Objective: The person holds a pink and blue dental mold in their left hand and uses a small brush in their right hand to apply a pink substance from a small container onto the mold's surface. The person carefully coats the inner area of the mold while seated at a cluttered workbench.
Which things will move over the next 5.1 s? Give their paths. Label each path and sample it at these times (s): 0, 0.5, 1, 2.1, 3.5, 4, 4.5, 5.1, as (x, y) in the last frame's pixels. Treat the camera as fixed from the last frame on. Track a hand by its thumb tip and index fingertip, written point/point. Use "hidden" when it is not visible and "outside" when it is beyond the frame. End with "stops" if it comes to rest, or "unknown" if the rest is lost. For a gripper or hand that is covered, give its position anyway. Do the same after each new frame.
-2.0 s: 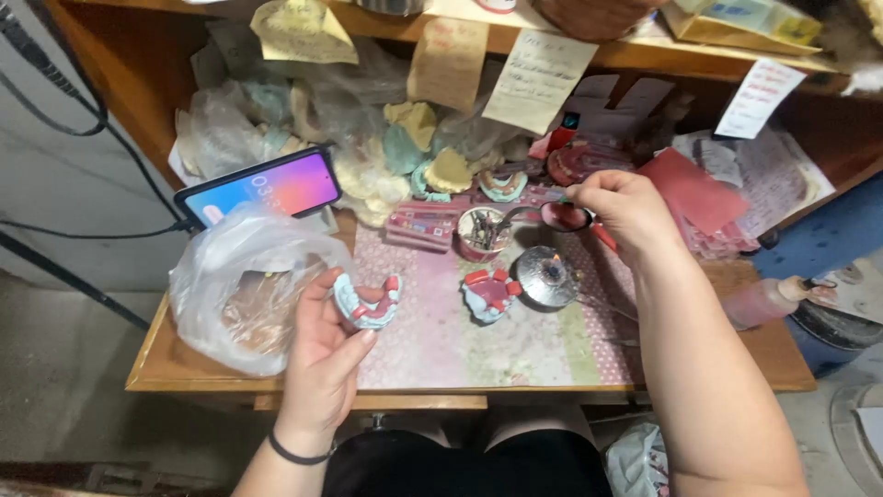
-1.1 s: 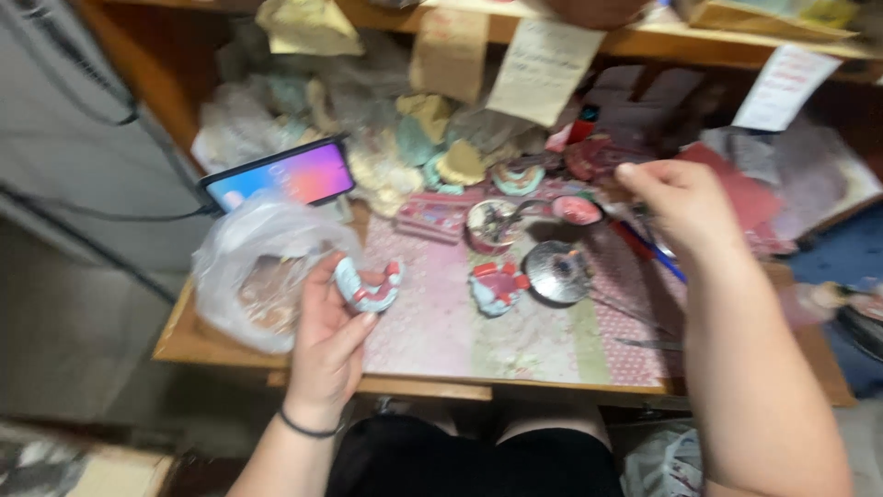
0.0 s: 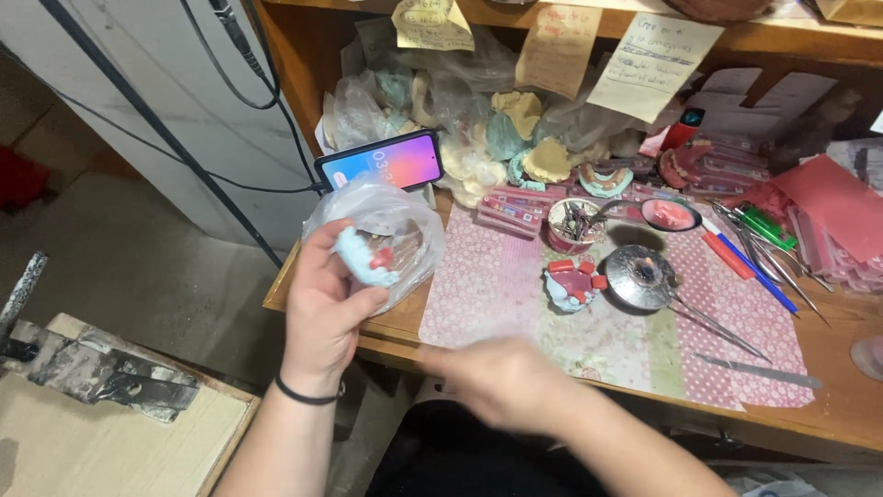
light blue horseshoe-shaped lower dental cast: (367, 258) (489, 271) (482, 281) (479, 283) (469, 289) (447, 290) stops
left hand: (394, 289)/(347, 219) (482, 300)/(493, 255) (473, 270)/(485, 244) (454, 293)/(480, 291) (440, 290)/(451, 254) (395, 301)/(395, 267) (391, 297)/(375, 266) (394, 296)/(377, 264)
right hand: (450, 386)/(423, 348) (538, 288)/(527, 275) (519, 301)/(497, 283) (507, 296)/(494, 291) (501, 300)/(475, 286) (483, 297)/(463, 284) (468, 295)/(466, 267) (472, 292)/(472, 270)

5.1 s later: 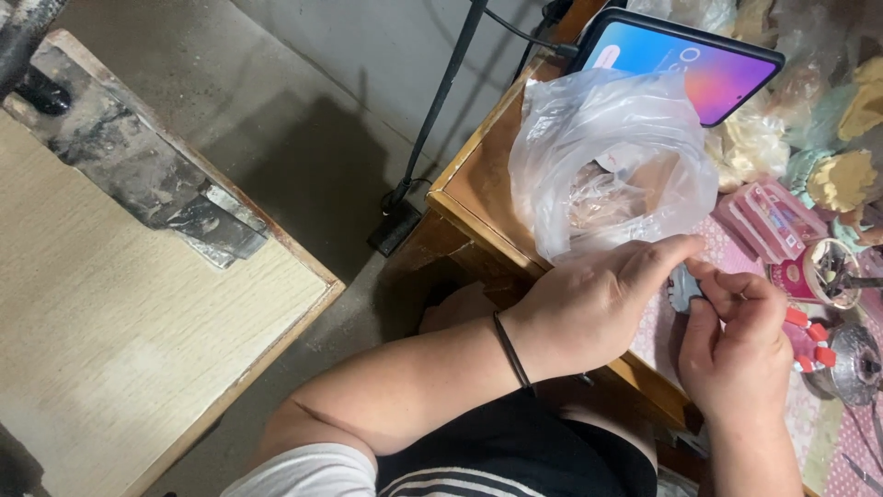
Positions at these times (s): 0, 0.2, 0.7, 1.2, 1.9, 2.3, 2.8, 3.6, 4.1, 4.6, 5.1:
light blue horseshoe-shaped lower dental cast: (683, 289) (685, 285) (694, 289) (722, 299) stops
blue upper dental cast with pink and red wax: (806, 341) (806, 341) (806, 341) (806, 341) (810, 350) (857, 386) outside (840, 367) (849, 403) (874, 423) outside
thin metal wax applicator tool: (866, 439) (866, 439) (866, 439) (866, 439) outside outside outside outside outside outside outside
left hand: (656, 284)/(694, 243) (659, 281)/(698, 244) (695, 315)/(731, 308) (720, 327)/(784, 322) (836, 399)/outside (875, 429)/outside outside outside outside outside outside
right hand: (705, 305)/(734, 285) (706, 307)/(733, 281) (779, 332)/(746, 299) outside outside outside outside outside outside outside outside

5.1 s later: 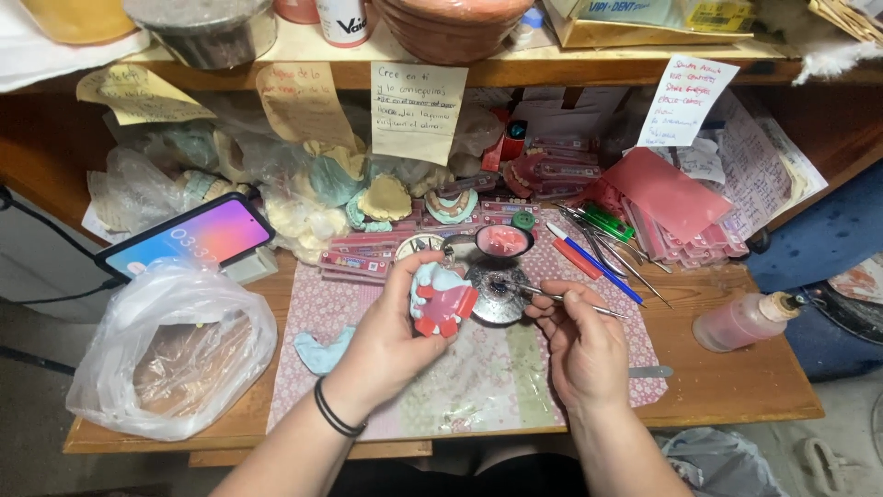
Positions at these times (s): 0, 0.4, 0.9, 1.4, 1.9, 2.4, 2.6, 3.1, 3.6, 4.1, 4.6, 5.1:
thin metal wax applicator tool: (561, 298) (563, 297) (582, 270) (567, 270) (585, 284) (563, 289) (562, 289) (536, 308) (542, 325) (566, 312) (565, 275) (565, 274)
left hand: (455, 335)/(442, 261) (454, 340)/(453, 266) (445, 339)/(440, 264) (440, 338)/(445, 266) (438, 337)/(443, 264) (431, 341)/(447, 262) (432, 340)/(452, 261) (432, 340)/(460, 268) (430, 340)/(460, 268) (435, 338)/(456, 265) stops
right hand: (570, 295)/(549, 288) (572, 293)/(549, 286) (588, 266)/(580, 263) (578, 269)/(568, 263) (597, 281)/(586, 278) (580, 288)/(571, 285) (580, 290)/(570, 286) (552, 311)/(543, 308) (543, 328)/(533, 323) (564, 312)/(556, 307) (574, 272)/(565, 268) (575, 273)/(565, 266)

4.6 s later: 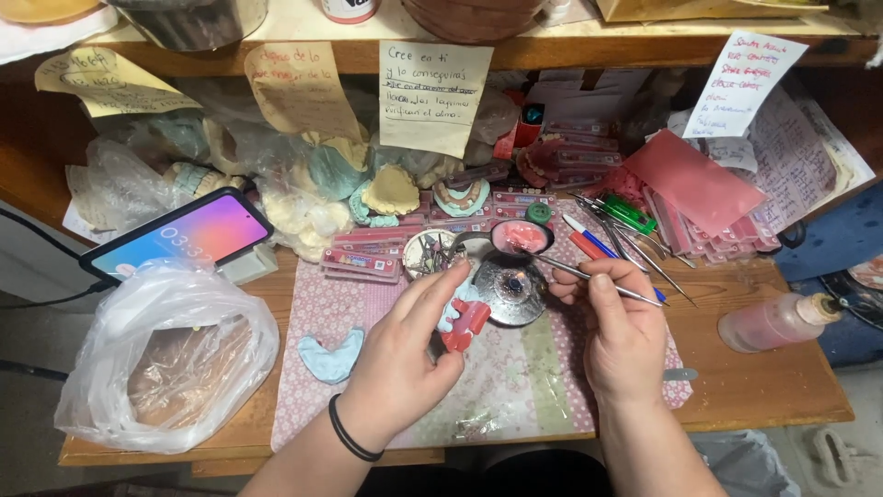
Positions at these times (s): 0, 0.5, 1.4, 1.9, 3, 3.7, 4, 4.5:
right hand: (598, 274)/(587, 268) (599, 274)/(587, 265) (593, 281)/(585, 268) (588, 286)/(580, 273) (587, 288)/(580, 275) (589, 290)/(582, 279) (580, 290)/(574, 277) (582, 288)/(572, 276)

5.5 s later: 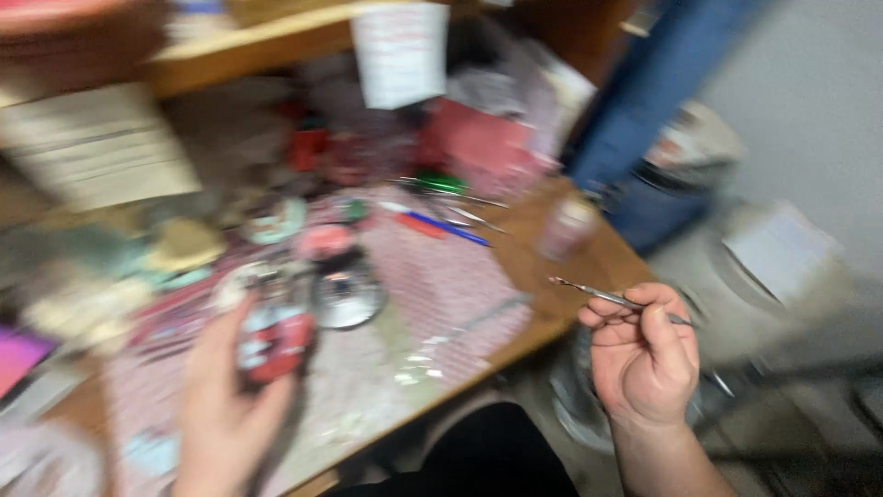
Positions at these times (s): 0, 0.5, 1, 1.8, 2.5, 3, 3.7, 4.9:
blue upper dental cast with pink and red wax: (275, 342) hidden hidden (282, 355) stops
thin metal wax applicator tool: (620, 300) (736, 402) (709, 362) (400, 265) (395, 246) (409, 268) (383, 313) (393, 332)
right hand: (651, 309)/(629, 297) (742, 398)/(736, 397) (719, 365)/(714, 361) (404, 262)/(395, 260) (412, 242)/(398, 243) (421, 260)/(407, 262) (391, 314)/(382, 312) (390, 331)/(380, 328)

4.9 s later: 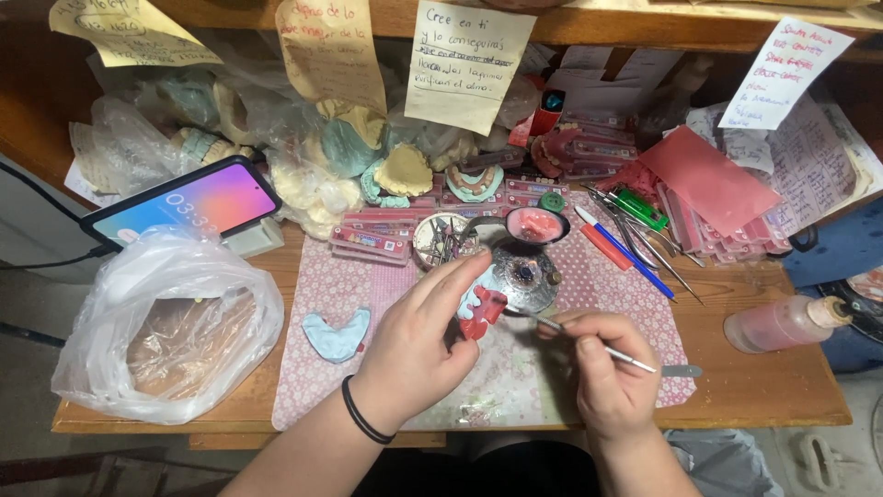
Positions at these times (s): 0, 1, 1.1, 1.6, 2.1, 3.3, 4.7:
thin metal wax applicator tool: (586, 340) (604, 290) (605, 289) (604, 289) (616, 272) (606, 284) (601, 356)
right hand: (586, 337)/(572, 328) (619, 282)/(601, 279) (620, 282)/(601, 278) (623, 280)/(602, 278) (627, 265)/(610, 259) (625, 275)/(601, 276) (591, 347)/(569, 338)

